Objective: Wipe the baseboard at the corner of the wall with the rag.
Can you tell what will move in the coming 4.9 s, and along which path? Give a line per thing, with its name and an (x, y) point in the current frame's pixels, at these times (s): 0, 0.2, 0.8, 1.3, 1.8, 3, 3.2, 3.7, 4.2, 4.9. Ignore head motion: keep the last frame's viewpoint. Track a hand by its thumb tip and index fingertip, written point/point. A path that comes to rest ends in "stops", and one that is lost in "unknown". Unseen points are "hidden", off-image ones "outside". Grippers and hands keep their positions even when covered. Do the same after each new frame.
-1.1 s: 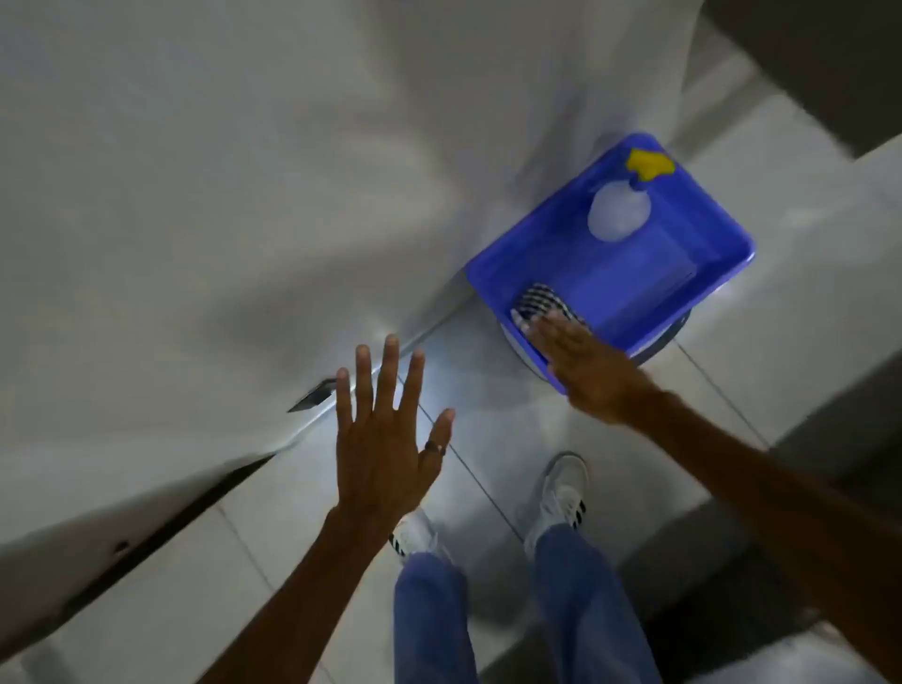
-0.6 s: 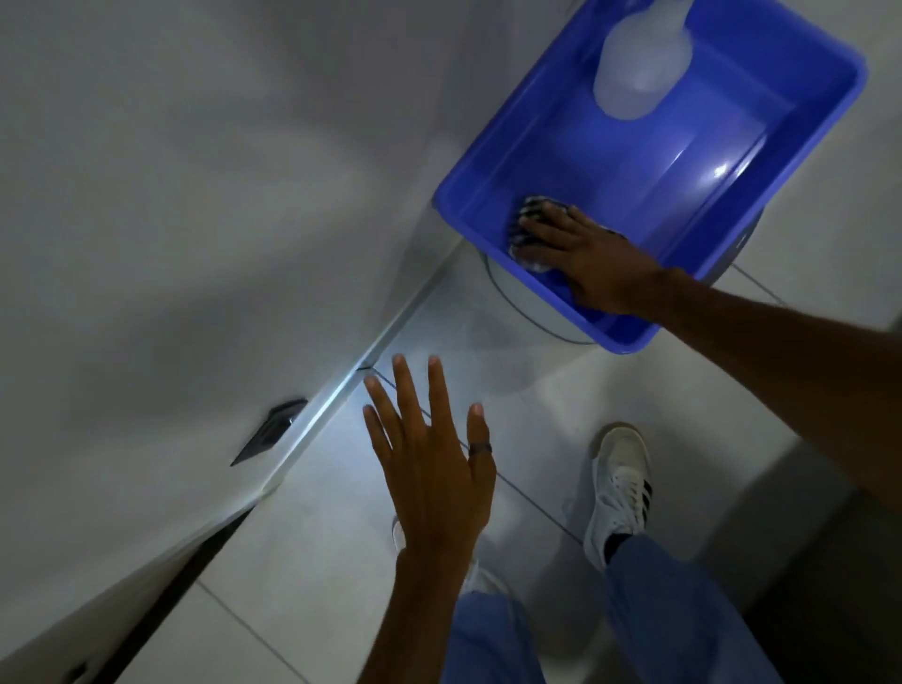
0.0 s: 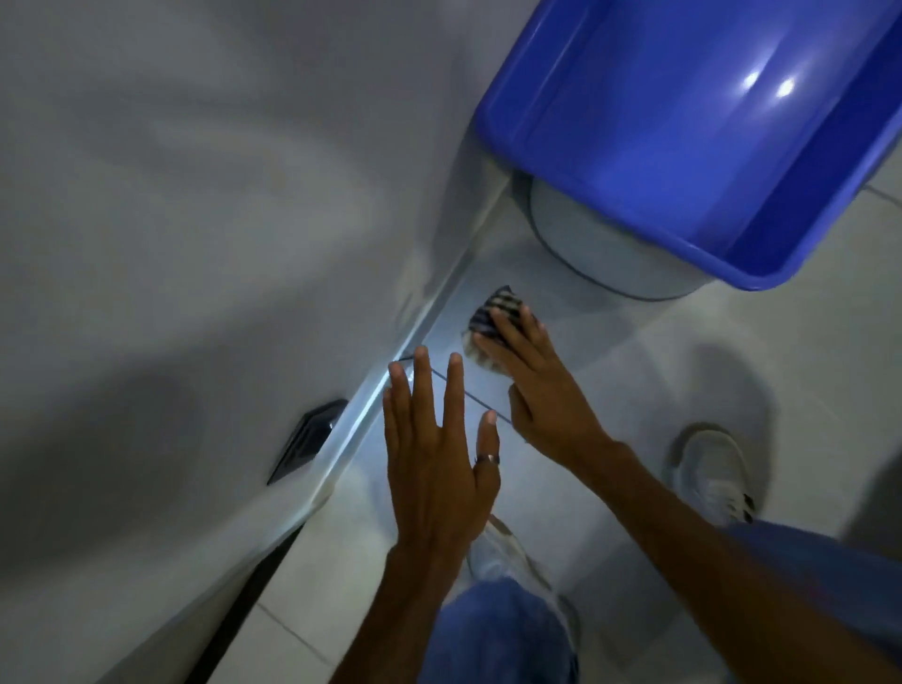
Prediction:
black and white checkered rag: (493, 326) (493, 289) (474, 238) (445, 301) (412, 360) (386, 400) (434, 311) (336, 499) (436, 303) (401, 374)
left hand: (489, 411)/(448, 351) (484, 325)/(459, 266) (426, 312)/(433, 252) (417, 308)/(426, 250) (418, 314)/(418, 255) (369, 379)/(375, 326) (371, 375)/(374, 322) (375, 370)/(376, 316) (381, 372)/(380, 316) (396, 347)/(397, 294)
right hand: (522, 380)/(489, 326) (503, 334)/(488, 286) (476, 236)/(496, 215) (431, 305)/(456, 278) (393, 366)/(427, 332) (370, 411)/(394, 375) (418, 320)/(444, 297) (331, 536)/(334, 476) (427, 312)/(450, 289) (388, 374)/(413, 343)

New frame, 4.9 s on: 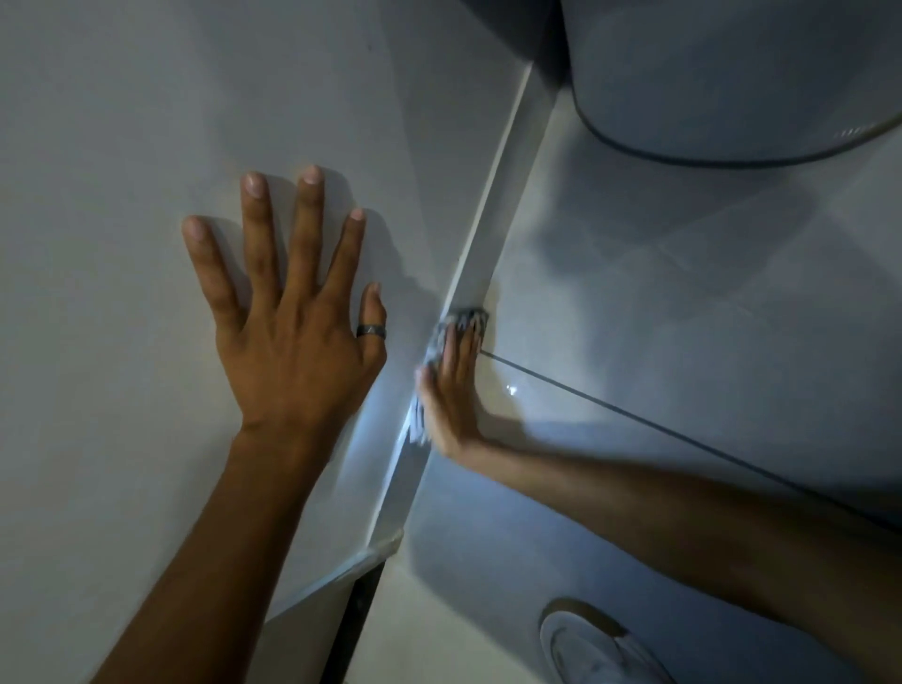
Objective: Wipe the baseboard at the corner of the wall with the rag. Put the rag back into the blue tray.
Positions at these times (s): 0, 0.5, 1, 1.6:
black and white checkered rag: (445, 361) (515, 121) (499, 375) outside
left hand: (369, 280)/(344, 194) (397, 265)/(372, 177) (400, 238)/(346, 163) unknown
right hand: (419, 358)/(456, 320) (514, 97)/(538, 80) (510, 378)/(485, 312) outside

